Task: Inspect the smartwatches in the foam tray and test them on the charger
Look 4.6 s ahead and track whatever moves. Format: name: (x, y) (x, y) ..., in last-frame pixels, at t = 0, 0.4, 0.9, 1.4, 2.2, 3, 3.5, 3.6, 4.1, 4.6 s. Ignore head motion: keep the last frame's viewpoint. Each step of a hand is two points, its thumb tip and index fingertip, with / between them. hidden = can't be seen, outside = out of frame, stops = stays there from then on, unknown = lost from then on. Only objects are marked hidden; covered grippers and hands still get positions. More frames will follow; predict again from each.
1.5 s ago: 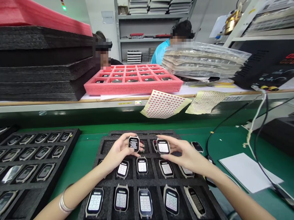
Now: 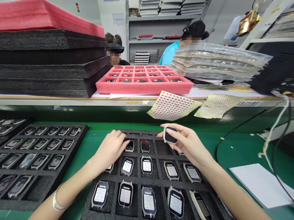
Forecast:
silver smartwatch: (122, 143) (114, 143) stops
silver smartwatch: (170, 135) (158, 138) (160, 143) (157, 143) (158, 145) (158, 146) (158, 146) (158, 146) (157, 143) (159, 143)
silver smartwatch: (130, 145) (132, 143) (137, 136) (135, 141) (134, 143) (133, 142) (132, 142) (133, 142) (137, 141) (139, 141)
left hand: (128, 142)/(127, 143) (136, 142)/(133, 143) (141, 136)/(142, 132) (141, 143)/(140, 130) (140, 145)/(141, 133) (138, 143)/(137, 129) (138, 143)/(138, 130) (140, 143)/(138, 129) (136, 136)/(139, 132) (139, 142)/(141, 133)
right hand: (167, 128)/(161, 126) (161, 135)/(153, 125) (163, 139)/(152, 131) (160, 142)/(150, 133) (162, 145)/(152, 135) (161, 145)/(151, 134) (160, 145)/(151, 135) (160, 144)/(150, 133) (159, 141)/(151, 131) (158, 141)/(152, 131)

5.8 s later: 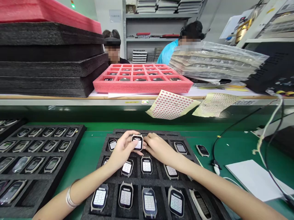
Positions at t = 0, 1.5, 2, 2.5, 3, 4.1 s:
left hand: (140, 139)/(140, 134) (137, 139)/(141, 135) (138, 142)/(141, 135) (138, 142)/(141, 135) (139, 143)/(141, 136) (140, 145)/(142, 136)
right hand: (144, 145)/(144, 146) (166, 142)/(155, 131) (168, 143)/(155, 132) (167, 144)/(154, 134) (166, 146)/(153, 135) (160, 140)/(153, 128)

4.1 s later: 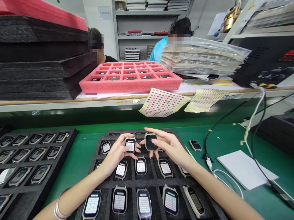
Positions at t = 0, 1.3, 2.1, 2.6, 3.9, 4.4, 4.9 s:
green smartwatch: (151, 142) (152, 146) (152, 145) (153, 146) (151, 145) (152, 146) (150, 148)
right hand: (151, 139)/(144, 127) (157, 149)/(146, 135) (156, 146)/(146, 133) (157, 147)/(146, 135) (149, 144)/(143, 131) (150, 142)/(143, 133) (149, 145)/(142, 133)

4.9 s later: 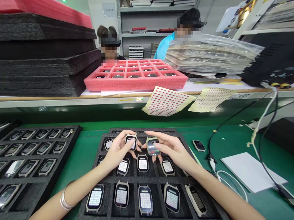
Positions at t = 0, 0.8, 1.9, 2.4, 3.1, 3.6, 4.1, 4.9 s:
silver smartwatch: (131, 142) (130, 151) hidden hidden (93, 204) (99, 181) (119, 168) (124, 156)
green smartwatch: (153, 146) hidden hidden hidden (151, 197) (146, 193) (157, 172) (150, 162)
left hand: (135, 140)/(137, 135) (132, 150)/(136, 141) unknown

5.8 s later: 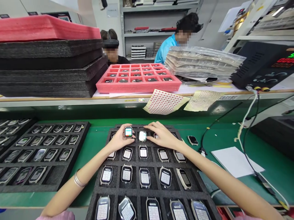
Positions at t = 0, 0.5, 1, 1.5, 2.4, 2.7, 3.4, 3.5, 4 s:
silver smartwatch: (113, 135) (113, 135) (113, 135) (113, 135) (115, 136) (116, 136) (127, 131) (126, 132) (129, 140)
silver smartwatch: hidden hidden hidden hidden (157, 137) (158, 137) (151, 135) (151, 135) (153, 140)
silver smartwatch: (129, 132) (131, 133) (131, 133) (131, 134) (132, 137) (132, 137) (132, 137) (132, 137) hidden
left hand: (135, 137)/(132, 125) (135, 140)/(134, 129) (136, 137)/(135, 129) (136, 140)/(135, 129) (115, 141)/(115, 138) (118, 141)/(116, 135) (135, 138)/(133, 126) (134, 140)/(133, 124) (133, 137)/(135, 130)
right hand: (147, 137)/(143, 128) (148, 142)/(145, 128) (144, 138)/(143, 122) (142, 139)/(141, 124) (159, 141)/(157, 135) (158, 140)/(157, 134) (147, 142)/(147, 126) (150, 140)/(147, 125) (156, 138)/(148, 129)

